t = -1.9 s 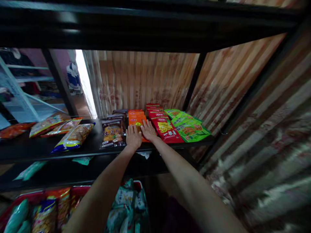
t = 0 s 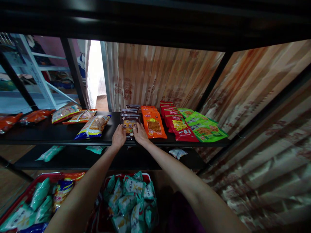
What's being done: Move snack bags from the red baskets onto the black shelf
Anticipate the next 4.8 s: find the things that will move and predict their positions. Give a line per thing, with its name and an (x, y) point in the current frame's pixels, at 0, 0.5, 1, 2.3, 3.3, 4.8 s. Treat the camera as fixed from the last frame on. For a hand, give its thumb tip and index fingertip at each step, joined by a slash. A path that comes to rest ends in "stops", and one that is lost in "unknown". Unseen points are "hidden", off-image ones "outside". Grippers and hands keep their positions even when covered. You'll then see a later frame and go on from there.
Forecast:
brown potato chip bag with checkered top: hidden hidden hidden hidden (84, 208) (138, 188)
left hand: (124, 130)/(122, 125) (123, 124)/(120, 121) (122, 124)/(121, 120) (122, 125)/(122, 120) (97, 205)/(97, 198) (118, 182)/(119, 183)
right hand: (134, 128)/(137, 123) (134, 121)/(137, 116) (133, 121)/(136, 117) (134, 120)/(136, 116) (133, 204)/(128, 200) (144, 207)/(144, 197)

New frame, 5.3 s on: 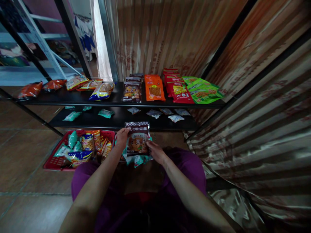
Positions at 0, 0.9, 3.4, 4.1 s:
brown potato chip bag with checkered top: (138, 138) (140, 132) (137, 116) (137, 111)
left hand: (129, 128)/(130, 131) (129, 116)/(129, 121) (130, 119)/(132, 121) (127, 114)/(132, 115)
right hand: (146, 142)/(146, 140) (149, 112)/(148, 114) (147, 114)/(149, 115) (140, 124)/(140, 126)

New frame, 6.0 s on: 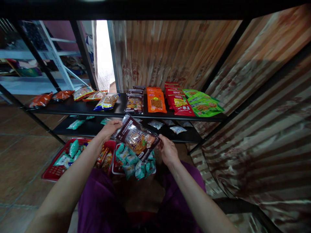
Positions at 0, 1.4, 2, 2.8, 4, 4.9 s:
brown potato chip bag with checkered top: (138, 138) (139, 139) (140, 140) (134, 127) (133, 133) (132, 133)
left hand: (126, 124)/(124, 125) (128, 122)/(127, 122) (129, 122)/(128, 123) (117, 122)/(129, 120) (114, 124)/(120, 120) (116, 124)/(119, 120)
right hand: (158, 134)/(159, 139) (157, 142)/(159, 143) (158, 143)/(160, 145) (145, 152)/(141, 151) (148, 142)/(148, 145) (149, 142)/(151, 145)

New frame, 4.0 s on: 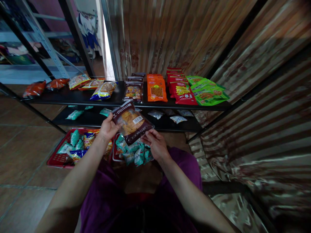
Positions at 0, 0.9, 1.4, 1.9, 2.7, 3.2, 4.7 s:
brown potato chip bag with checkered top: (131, 122) (130, 122) (132, 125) (133, 131) (134, 135) (136, 129) (140, 129)
left hand: (112, 113)/(118, 109) (113, 114)/(117, 109) (118, 115)/(121, 111) (121, 116)/(125, 113) (125, 119)/(127, 118) (124, 118)/(130, 120) (126, 137)/(127, 135)
right hand: (146, 131)/(147, 134) (147, 132)/(149, 134) (152, 134)/(153, 134) (147, 130)/(146, 130) (147, 126)/(148, 126) (153, 117)/(155, 119) (155, 115)/(157, 114)

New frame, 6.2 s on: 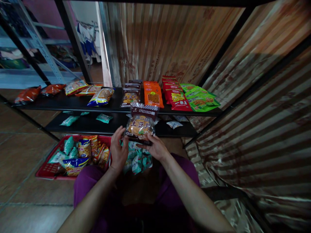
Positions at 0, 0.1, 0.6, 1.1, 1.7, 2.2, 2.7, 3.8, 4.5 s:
brown potato chip bag with checkered top: (141, 123) (140, 124) (134, 131) (133, 134) (131, 129) (131, 130) (131, 113) (131, 98) (132, 95)
left hand: (128, 136)/(127, 130) (124, 132)/(124, 128) (127, 130)/(128, 129) (124, 129)/(127, 133) (122, 125)/(125, 130) (122, 125)/(125, 131) (121, 109)/(122, 115) (124, 94)/(126, 98) (125, 90)/(127, 94)
right hand: (147, 133)/(145, 133) (148, 134)/(145, 133) (143, 139)/(142, 140) (140, 140)/(138, 142) (140, 130)/(136, 132) (141, 127)/(139, 129) (140, 111)/(139, 114) (141, 97)/(139, 99) (141, 93)/(140, 95)

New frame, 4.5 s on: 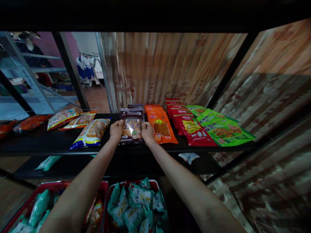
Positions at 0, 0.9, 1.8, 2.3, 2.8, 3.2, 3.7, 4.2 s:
left hand: (123, 120)/(125, 124) (133, 133)/(131, 123) (136, 137)/(134, 125) (137, 138)/(135, 125) (138, 138)/(136, 125) (137, 139)/(135, 127) (133, 137)/(129, 126) (133, 137)/(129, 126)
right hand: (143, 124)/(141, 125) (144, 126)/(141, 124) (147, 109)/(143, 106) (138, 107)/(139, 111) unknown

